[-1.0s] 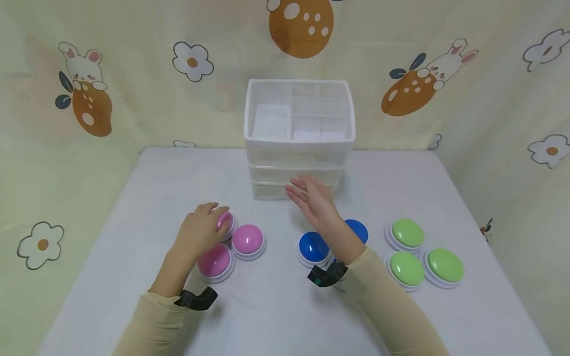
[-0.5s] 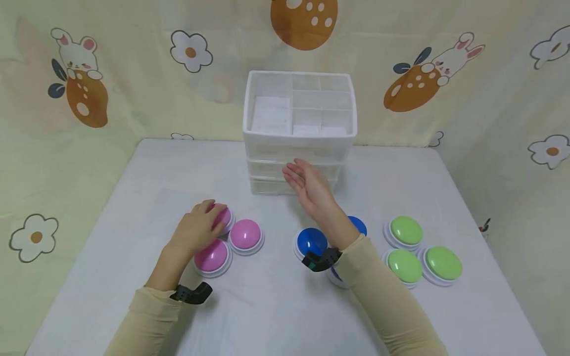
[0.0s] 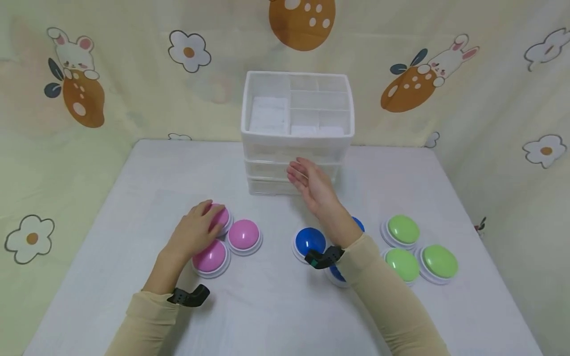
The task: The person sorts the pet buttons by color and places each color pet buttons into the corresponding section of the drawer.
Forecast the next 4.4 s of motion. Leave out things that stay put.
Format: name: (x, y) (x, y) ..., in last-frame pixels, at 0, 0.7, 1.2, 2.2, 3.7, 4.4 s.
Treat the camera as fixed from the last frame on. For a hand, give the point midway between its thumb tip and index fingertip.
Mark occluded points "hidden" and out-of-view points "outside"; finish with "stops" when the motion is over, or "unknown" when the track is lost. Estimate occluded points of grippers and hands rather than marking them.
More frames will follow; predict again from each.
clear plastic drawer: (295, 152) (295, 152) (297, 154) (296, 167) (287, 171) (287, 171)
left hand: (235, 213) (255, 126) (256, 116) stops
right hand: (309, 159) (311, 160) (311, 156) (310, 173) (256, 233) (251, 236)

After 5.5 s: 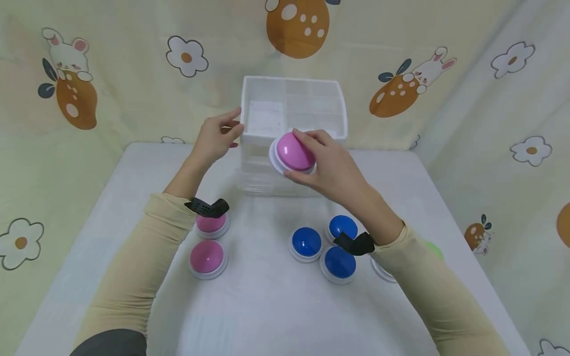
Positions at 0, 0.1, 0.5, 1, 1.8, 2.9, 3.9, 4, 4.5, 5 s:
pink pet button: (293, 154) (293, 151) (290, 157) (287, 159) (285, 163) (292, 158) (278, 152) stops
right hand: (298, 156) (298, 152) (296, 157) (292, 158) (296, 169) (308, 164) (283, 180) (268, 206) (236, 249) (226, 254)

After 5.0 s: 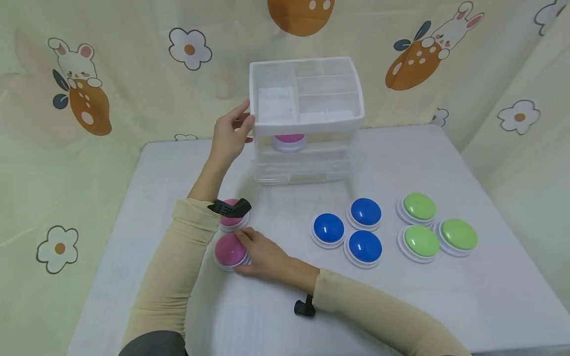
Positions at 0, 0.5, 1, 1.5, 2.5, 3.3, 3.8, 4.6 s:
pink pet button: (231, 251) (231, 252) (247, 245) (284, 229) (337, 152) (330, 141) (328, 145) (325, 148)
right hand: (246, 246) (243, 247) (256, 243) (294, 227) (345, 154) (337, 142) (331, 147) (334, 149)

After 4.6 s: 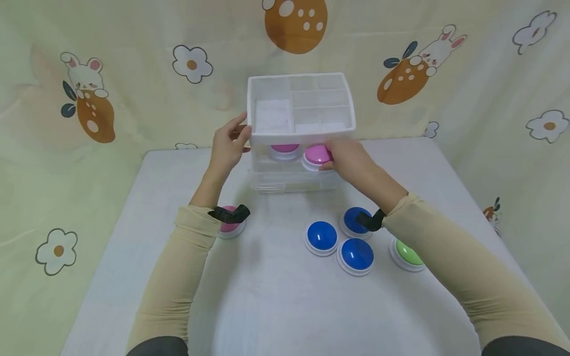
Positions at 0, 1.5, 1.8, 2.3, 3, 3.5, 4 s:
pink pet button: (229, 222) (229, 222) (229, 222) (229, 222) (230, 223) (241, 225) (304, 210)
right hand: (327, 158) (327, 151) (303, 176) (252, 209) (239, 217) (251, 220) (311, 207)

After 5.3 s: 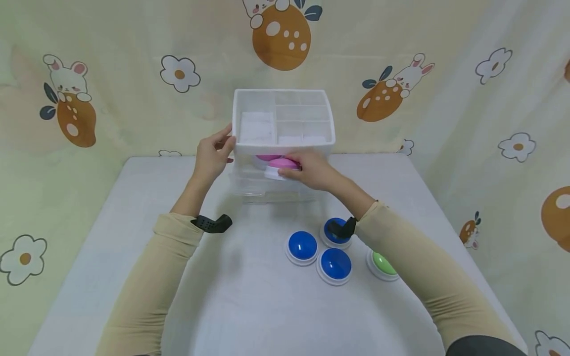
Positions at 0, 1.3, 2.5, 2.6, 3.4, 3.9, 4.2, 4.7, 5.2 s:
pink pet button: (283, 167) (284, 170) (288, 171) (288, 171) (288, 171) (288, 171) (288, 171) (282, 179) (284, 173)

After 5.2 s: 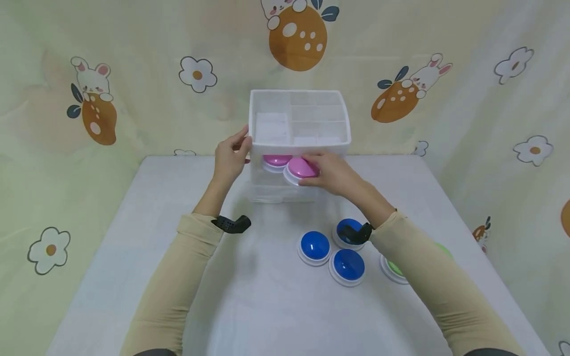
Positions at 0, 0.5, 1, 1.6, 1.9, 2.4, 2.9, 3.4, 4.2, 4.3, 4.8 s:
pink pet button: (302, 171) (287, 170) (274, 169) (272, 172) (284, 166) (319, 164) (328, 166) (319, 172) (300, 175) (300, 175) (292, 174)
right hand: (306, 171) (294, 175) (285, 170) (278, 171) (294, 165) (327, 163) (339, 162) (328, 167) (337, 171) (335, 176) (320, 170)

